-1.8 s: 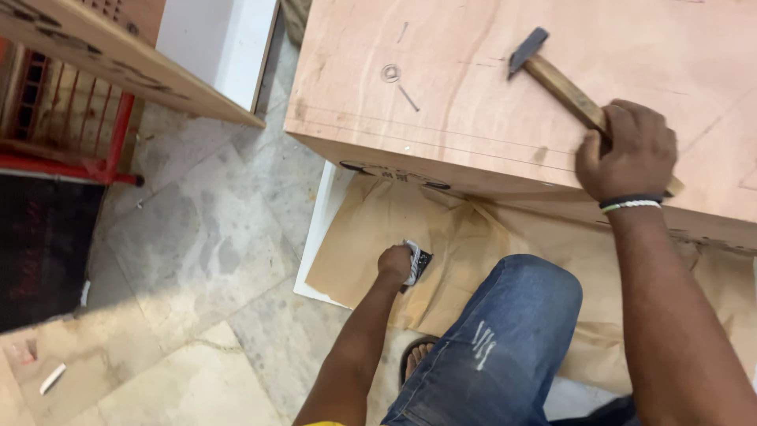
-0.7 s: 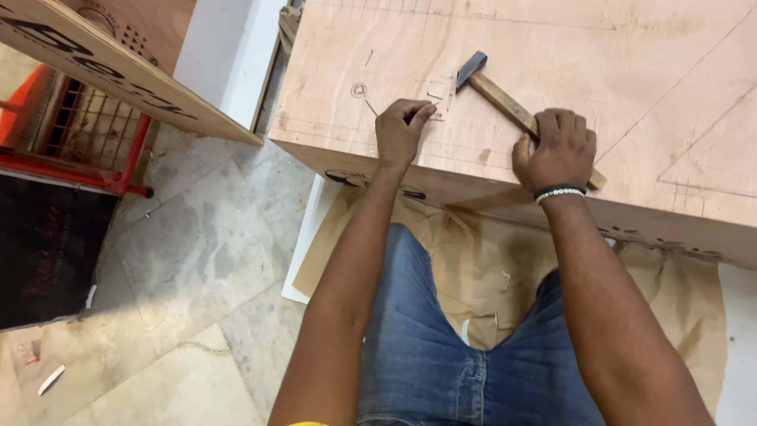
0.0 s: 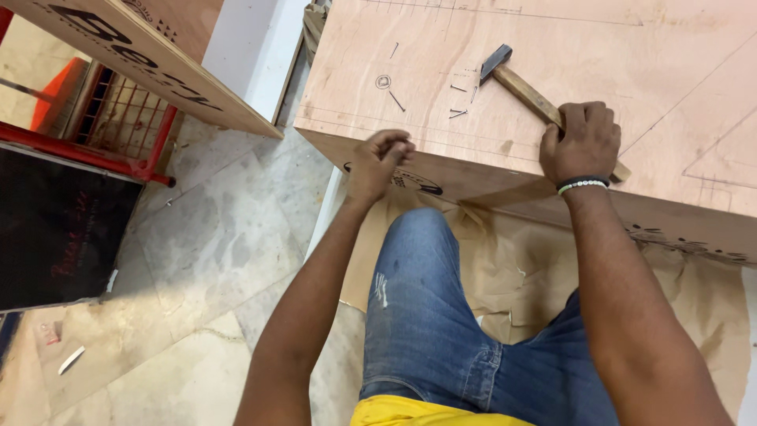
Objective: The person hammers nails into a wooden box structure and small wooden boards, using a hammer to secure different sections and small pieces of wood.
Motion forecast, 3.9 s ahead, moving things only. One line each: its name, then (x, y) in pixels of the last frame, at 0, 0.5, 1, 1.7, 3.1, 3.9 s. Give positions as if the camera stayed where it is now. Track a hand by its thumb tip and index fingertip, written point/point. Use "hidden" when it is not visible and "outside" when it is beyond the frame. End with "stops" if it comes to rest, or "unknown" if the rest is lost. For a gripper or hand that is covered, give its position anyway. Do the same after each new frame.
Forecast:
wooden-handled hammer: (542, 104) (590, 161) (530, 194) (534, 193) (517, 206) (665, 200)
steel nail: (406, 144) (466, 145) (471, 147) (479, 148) hidden (479, 154)
left hand: (407, 142)/(410, 134) (465, 148)/(466, 144) (470, 149)/(470, 145) (477, 151)/(478, 148) (479, 152)/(478, 146) (468, 167)/(464, 116)
right hand: (552, 128)/(561, 118) (588, 194)/(580, 196) (533, 240)/(539, 229) (533, 231)/(544, 223) (525, 232)/(534, 225) (643, 199)/(615, 186)

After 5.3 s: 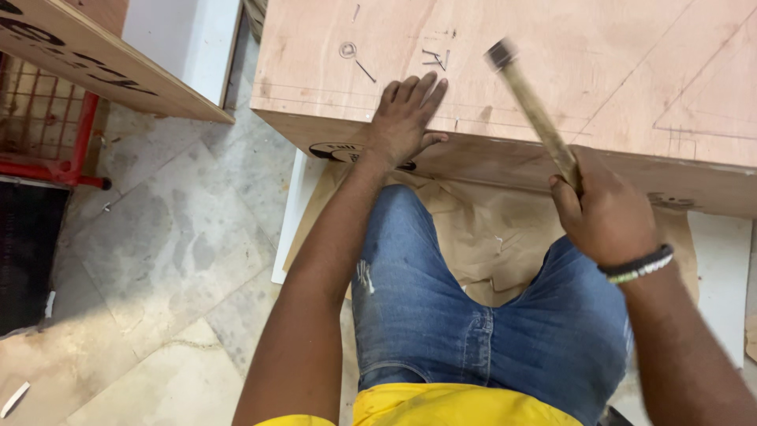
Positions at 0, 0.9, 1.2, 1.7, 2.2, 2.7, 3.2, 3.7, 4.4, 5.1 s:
wooden-handled hammer: (550, 134) (586, 107) (518, 159) (537, 133) (634, 95) (515, 162) (517, 189) (587, 122) (551, 125) (606, 90)
left hand: (449, 140)/(443, 78) (450, 136)/(441, 85) (450, 136)/(439, 89) (448, 138)/(439, 93) (442, 138)/(433, 89) (436, 142)/(416, 68) (437, 140)/(418, 66) (437, 142)/(416, 68) (435, 140)/(414, 65) (437, 56)/(431, 55)
right hand: (557, 176)/(566, 166) (578, 163)/(584, 158) (535, 171)/(545, 169) (553, 177)/(568, 175) (568, 172)/(584, 168) (531, 179)/(548, 171) (545, 204)/(557, 195) (574, 195)/(591, 193) (550, 155)/(566, 164) (596, 108)/(624, 87)

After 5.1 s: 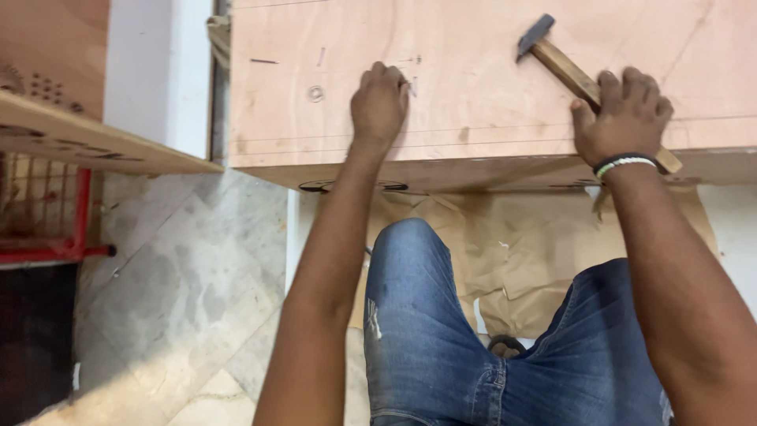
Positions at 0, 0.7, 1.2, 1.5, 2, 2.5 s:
wooden-handled hammer: (585, 90) (686, 165) (693, 279) (685, 248) (655, 214) (696, 225)
steel nail: hidden (549, 129) (597, 136) (594, 135) (589, 137) (589, 144)
left hand: (407, 86)/(401, 85) (551, 132)/(550, 128) (591, 137)/(593, 133) (585, 139)/(589, 134) (586, 141)/(591, 136) (590, 146)/(591, 133)
right hand: (578, 110)/(604, 85) (676, 181)/(664, 200) (680, 307)/(661, 290) (681, 281)/(662, 267) (659, 239)/(665, 232) (675, 252)/(660, 249)

